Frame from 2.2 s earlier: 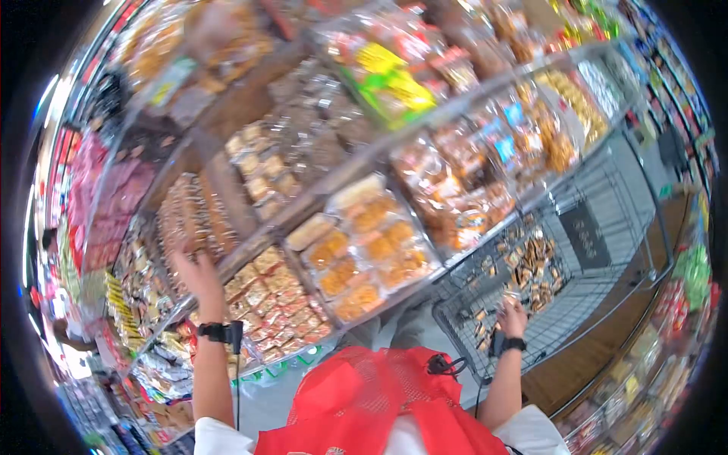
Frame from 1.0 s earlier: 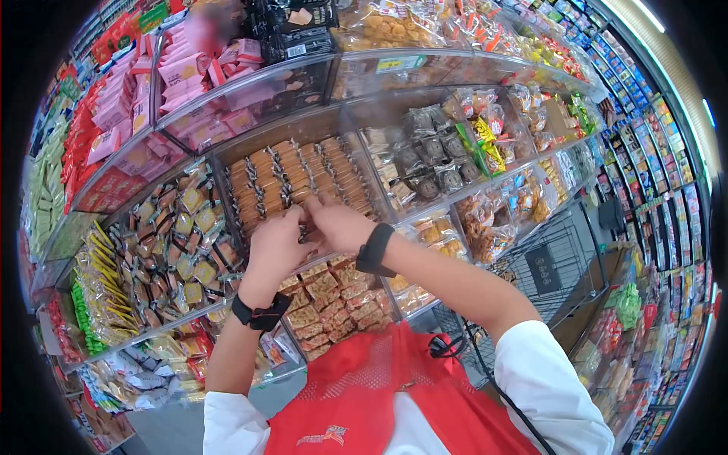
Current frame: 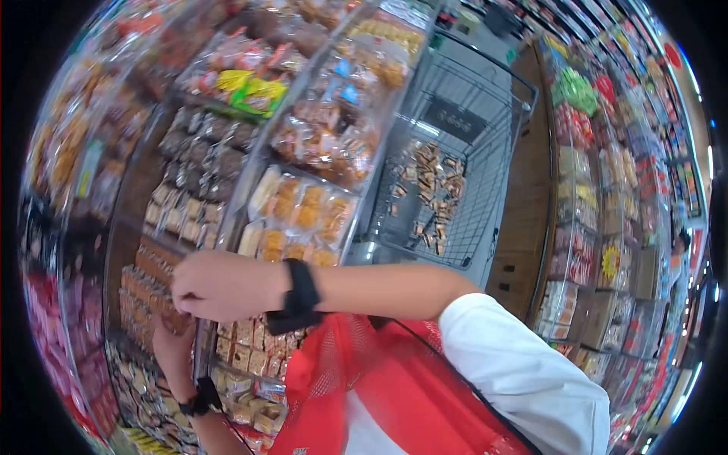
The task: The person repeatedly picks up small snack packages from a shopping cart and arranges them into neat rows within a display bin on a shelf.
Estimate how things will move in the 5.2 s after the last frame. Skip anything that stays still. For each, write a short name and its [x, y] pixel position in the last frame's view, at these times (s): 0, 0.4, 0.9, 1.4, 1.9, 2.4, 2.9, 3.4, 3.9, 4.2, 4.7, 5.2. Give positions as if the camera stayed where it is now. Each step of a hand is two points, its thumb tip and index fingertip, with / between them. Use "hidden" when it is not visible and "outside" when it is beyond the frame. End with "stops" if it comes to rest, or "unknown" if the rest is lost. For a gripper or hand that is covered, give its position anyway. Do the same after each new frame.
bunch of small wrapped brown biscuits: hidden hidden hidden [443, 170] [439, 170] [446, 175] [324, 214] [179, 334] [179, 335] [178, 327] hidden hidden
left hand: [192, 325]/[167, 309] [181, 330]/[163, 317] [170, 345]/[167, 346] [178, 330]/[166, 331] [190, 313]/[180, 315] [168, 350]/[164, 350] [190, 335]/[182, 336] [184, 352]/[174, 342] [188, 341]/[176, 338] [186, 340]/[182, 338] [185, 342]/[182, 341] [167, 290]/[156, 274]
right hand: [194, 302]/[194, 298] [445, 188]/[442, 188] [413, 170]/[414, 164] [441, 171]/[441, 168] [436, 169]/[441, 173] [446, 171]/[451, 173] [336, 231]/[324, 206] [192, 327]/[180, 322] [187, 329]/[183, 319] [193, 324]/[187, 315] [190, 313]/[186, 307] [206, 329]/[205, 317]

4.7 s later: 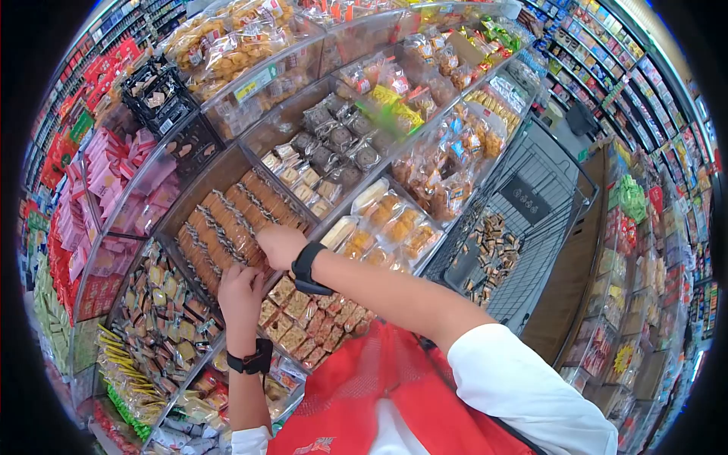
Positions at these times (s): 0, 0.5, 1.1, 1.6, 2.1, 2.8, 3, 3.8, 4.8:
bunch of small wrapped brown biscuits: hidden hidden hidden hidden [517, 239] [506, 237] [502, 237] [496, 228] [494, 218]
left hand: [258, 276]/[254, 274] [262, 226]/[256, 207] [279, 239]/[271, 221] [473, 220]/[474, 205] [500, 195]/[507, 194] [499, 198]/[504, 198] stops
right hand: [273, 256]/[270, 249] [309, 264]/[310, 256] [535, 276]/[532, 277] [518, 250]/[522, 250] [513, 245]/[518, 243] [502, 233]/[505, 229] [501, 240]/[506, 235] [497, 228]/[499, 232] [492, 220]/[498, 216]

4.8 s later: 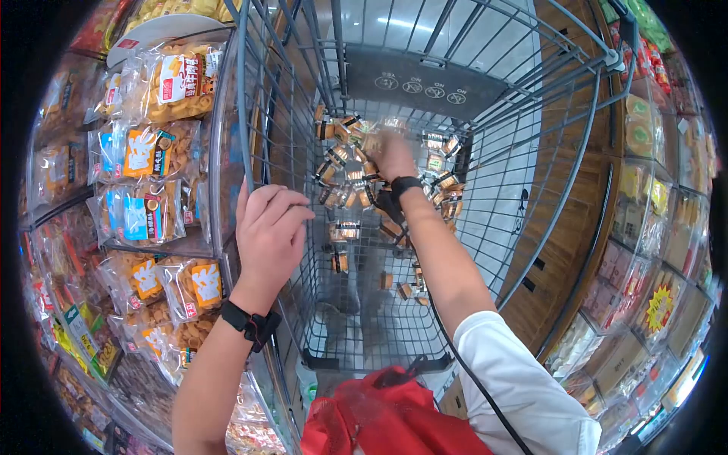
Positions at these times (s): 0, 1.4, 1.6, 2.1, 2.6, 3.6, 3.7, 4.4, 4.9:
bunch of small wrapped brown biscuits: [374, 146] outside outside outside outside outside outside outside outside
left hand: [296, 219]/[305, 219] outside outside outside outside outside outside outside outside
right hand: [372, 152]/[383, 132] outside unknown

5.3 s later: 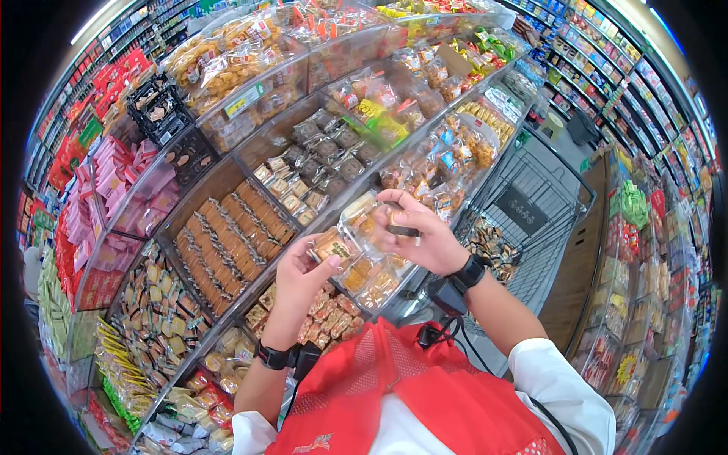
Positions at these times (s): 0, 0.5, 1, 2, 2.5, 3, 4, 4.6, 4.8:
bunch of small wrapped brown biscuits: [339, 247] [327, 246] [329, 244] [304, 240] [284, 244] [285, 246] [217, 196] [212, 204] hidden
left hand: [337, 259]/[327, 236] [324, 256]/[313, 236] [327, 256]/[311, 233] [282, 252]/[281, 237] [286, 259]/[263, 233] [300, 262]/[276, 234] [229, 228]/[217, 205] [213, 225]/[208, 208] [210, 214]/[211, 199]
right hand: [400, 218]/[382, 203] [375, 233]/[358, 208] [342, 257]/[331, 208] [324, 234]/[322, 225] [298, 256]/[304, 237] [305, 255]/[279, 231] [229, 192]/[220, 180] [218, 197]/[216, 190] [221, 191]/[220, 184]

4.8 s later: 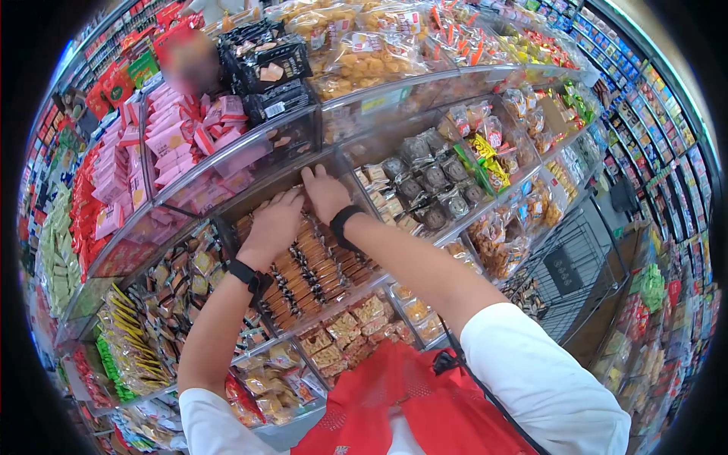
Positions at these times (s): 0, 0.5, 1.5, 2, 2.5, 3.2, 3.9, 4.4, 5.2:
bunch of small wrapped brown biscuits: hidden hidden hidden hidden [516, 320] [571, 296] [324, 205] [388, 244] [467, 302]
left hand: [297, 214]/[301, 196] [309, 209]/[308, 196] [318, 209]/[311, 200] [326, 218]/[310, 210] [324, 210]/[306, 203] [311, 198]/[296, 195] [311, 209]/[305, 206] [321, 204]/[308, 198] [442, 317]/[438, 285]
right hand: [312, 188]/[312, 180] [326, 206]/[326, 185] [535, 334]/[532, 333] [508, 324]/[515, 316] [512, 325]/[515, 321] [576, 294]/[569, 291] [334, 220]/[347, 195] [396, 233]/[400, 219] [513, 285]/[495, 275]

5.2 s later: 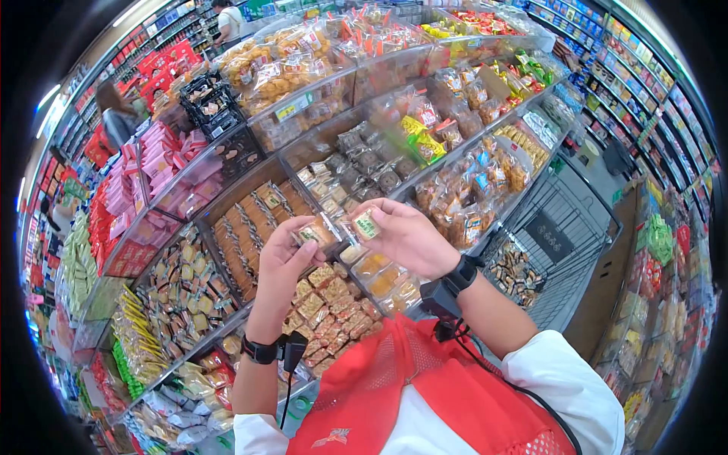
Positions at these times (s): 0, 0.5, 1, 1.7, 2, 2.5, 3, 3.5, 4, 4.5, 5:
bunch of small wrapped brown biscuits: [338, 230] [366, 249] [297, 242] [283, 223] [270, 203] [262, 198] hidden hidden hidden hidden hidden
left hand: [317, 244]/[313, 220] [355, 254]/[347, 239] [306, 256]/[297, 237] [288, 234]/[279, 214] [275, 208]/[269, 191] [257, 222]/[255, 201] [280, 206]/[279, 194] [276, 204]/[268, 194] [352, 239]/[345, 237] [398, 320]/[392, 324] [398, 334]/[393, 341]
right hand: [377, 209]/[361, 205] [388, 239]/[387, 236] [310, 256]/[306, 232] [295, 226]/[289, 212] [281, 201]/[278, 198] [269, 201]/[270, 195] [313, 207]/[307, 205] [539, 326]/[537, 322] [535, 297]/[538, 296] [523, 293]/[531, 291] [522, 293]/[530, 287]

